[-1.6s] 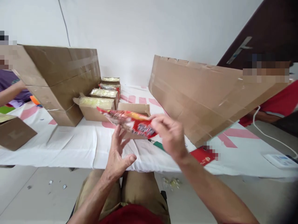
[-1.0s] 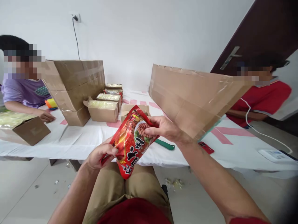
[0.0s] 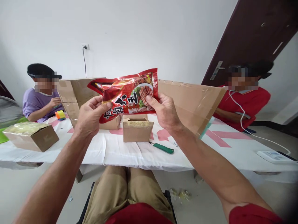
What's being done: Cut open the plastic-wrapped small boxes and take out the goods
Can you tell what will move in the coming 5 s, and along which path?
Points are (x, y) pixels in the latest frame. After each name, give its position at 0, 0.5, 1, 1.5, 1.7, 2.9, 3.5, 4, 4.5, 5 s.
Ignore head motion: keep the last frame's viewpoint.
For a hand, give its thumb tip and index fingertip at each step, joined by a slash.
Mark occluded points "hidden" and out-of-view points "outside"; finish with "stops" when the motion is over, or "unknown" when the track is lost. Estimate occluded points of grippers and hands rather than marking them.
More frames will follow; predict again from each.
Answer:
red snack packet: (128, 96) (124, 67) (97, 128) (106, 124) (106, 121) stops
small cardboard box with yellow taped top: (137, 129) (137, 129) (137, 129) (137, 129) (137, 129) (133, 140) (114, 137) (101, 132) (102, 129) (107, 121)
left hand: (114, 102)/(107, 98) (104, 68)/(101, 68) (93, 134)/(90, 132) (99, 126)/(97, 127) (99, 132)/(97, 131) (121, 140)/(113, 134) (102, 141)/(98, 139) (96, 142)/(92, 143) (96, 137)/(92, 139) (101, 129)/(98, 130)
right hand: (145, 93)/(145, 97) (141, 65)/(142, 77) (111, 131)/(112, 134) (111, 127)/(111, 127) (115, 138)/(112, 135) (146, 135)/(143, 124) (124, 145)/(123, 126) (113, 142)/(121, 123) (111, 139)/(117, 125) (114, 131)/(118, 119)

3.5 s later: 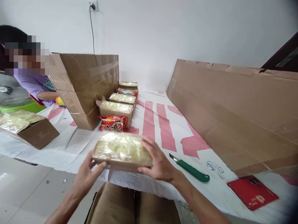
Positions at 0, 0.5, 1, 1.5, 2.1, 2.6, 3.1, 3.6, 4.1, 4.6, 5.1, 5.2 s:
small cardboard box with yellow taped top: (122, 152) (106, 138) (107, 130) (114, 119) (115, 117) (115, 116) (113, 118) stops
small cardboard box with yellow taped top: (28, 129) (28, 129) (28, 129) (28, 129) (28, 129) (28, 129) (32, 126) (42, 128) (95, 141) (134, 149) (147, 153) (147, 153)
green-handled knife: (190, 169) (190, 169) (190, 169) (190, 169) (190, 169) (190, 169) (190, 169) (190, 169) (190, 169) (190, 169) (181, 165) (180, 165)
left hand: (104, 159)/(101, 149) (98, 151)/(95, 147) (100, 141)/(96, 140) (107, 129)/(103, 128) (107, 126)/(104, 125) (107, 129)/(104, 123) (30, 130)/(23, 125) (39, 134)/(41, 133) (73, 145)/(68, 138) (112, 150)/(110, 148) (126, 148)/(120, 135) (127, 149)/(124, 138)
right hand: (137, 167)/(138, 141) (121, 153)/(133, 127) (118, 145)/(127, 126) (123, 133)/(130, 117) (123, 129)/(130, 116) (123, 130)/(127, 121) (129, 154)/(128, 147) (128, 152)/(127, 147) (117, 156)/(122, 142) (151, 157)/(152, 144) (182, 167)/(179, 160) (185, 169)/(181, 162)

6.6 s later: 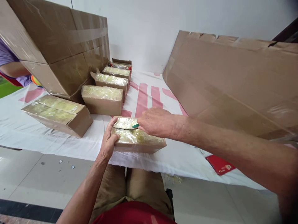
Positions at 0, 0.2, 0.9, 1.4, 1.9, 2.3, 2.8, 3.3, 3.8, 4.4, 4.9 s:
green-handled knife: (134, 126) (137, 125) (150, 128) (164, 130) (178, 132) (174, 141) (187, 147) stops
left hand: (117, 135)/(116, 119) (117, 136)/(116, 119) (117, 136)/(116, 120) (117, 137)/(115, 120) (119, 132)/(113, 118) (120, 138)/(113, 129) (114, 141)/(110, 145) (127, 147)/(138, 145) (124, 150)/(137, 144) (127, 151)/(135, 142) (127, 147)/(123, 139)
right hand: (143, 124)/(148, 131) (145, 123)/(148, 129) (155, 130)/(157, 132) (173, 131)/(185, 134) (185, 135)/(179, 135) (167, 139)/(166, 130) (165, 154)/(157, 154) (146, 148)/(144, 147) (146, 130)/(142, 120) (142, 139)/(137, 131) (141, 135)/(142, 139)

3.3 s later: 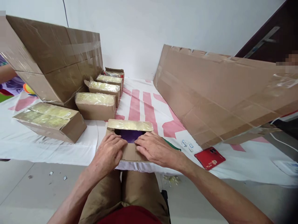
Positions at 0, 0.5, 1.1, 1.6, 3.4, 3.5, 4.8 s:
small cardboard box with yellow taped top: (96, 106) (96, 106) (96, 106) (96, 106) hidden (108, 85) (108, 85)
small cardboard box with yellow taped top: (130, 140) (132, 138) (134, 134) (132, 137) (137, 133) stops
purple tissue pack: (131, 136) (131, 136) (128, 136) (126, 136) (169, 111) (167, 104) (147, 57)
left hand: (119, 147)/(129, 145) (117, 151)/(128, 144) (119, 151)/(126, 141) (120, 149)/(117, 142) unknown
right hand: (136, 146)/(136, 147) (137, 131)/(133, 122) (134, 140)/(130, 133) (133, 136)/(135, 140) (180, 110)/(177, 115) (177, 101)/(170, 108) (182, 43)/(163, 46)

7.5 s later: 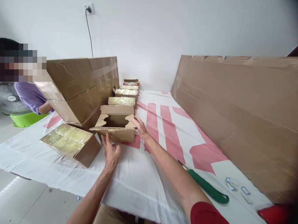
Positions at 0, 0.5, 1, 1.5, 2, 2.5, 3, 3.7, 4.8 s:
small cardboard box with yellow taped top: (116, 125) (110, 122) (112, 118) (108, 121) stops
small cardboard box with yellow taped top: (71, 144) (71, 144) (71, 144) (71, 144) (79, 149) (150, 176) (153, 177) (145, 178) (153, 184)
green-handled knife: (205, 184) (205, 184) (205, 184) (205, 184) (205, 184) (205, 184) (202, 172) (141, 173) (193, 183)
left hand: (119, 143)/(108, 132) (120, 135)/(108, 127) (119, 130)/(109, 124) (49, 146)/(43, 139) (51, 147)/(53, 152) (121, 177)/(116, 169) (125, 174)/(132, 157) (124, 176)/(132, 154) (126, 178)/(122, 161)
right hand: (131, 119)/(130, 115) (135, 137)/(133, 132) (136, 136)/(133, 133) (133, 136)/(130, 136) (102, 139)/(102, 134) (190, 175)/(182, 165) (205, 177)/(196, 166) (158, 181)/(150, 174) (197, 188)/(191, 179)

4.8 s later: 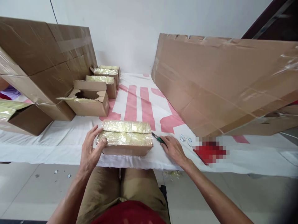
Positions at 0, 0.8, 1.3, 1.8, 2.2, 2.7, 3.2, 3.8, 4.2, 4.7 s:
small cardboard box with yellow taped top: (126, 138) (125, 136) (127, 134) (120, 137) (125, 139) (127, 143) (130, 140) (142, 102) stops
green-handled knife: (159, 139) (169, 149) stops
pink wet wipes pack: hidden hidden hidden (123, 136) (122, 138) (123, 137) (126, 120) (128, 134) (97, 126) hidden
left hand: (105, 137)/(103, 128) (105, 139)/(98, 129) (106, 138)/(98, 132) (85, 143)/(87, 136) (110, 152)/(114, 148) (112, 162)/(91, 136) (118, 144)/(113, 137) (119, 156)/(105, 113) (79, 136)/(71, 107) unknown
right hand: (162, 142)/(159, 138) (147, 127)/(142, 125) (146, 116)/(148, 118) (130, 158)/(134, 159) (131, 137)/(127, 136) (130, 144)/(124, 133) (132, 126)/(129, 102) (132, 137)/(122, 107) (113, 147)/(127, 106) unknown

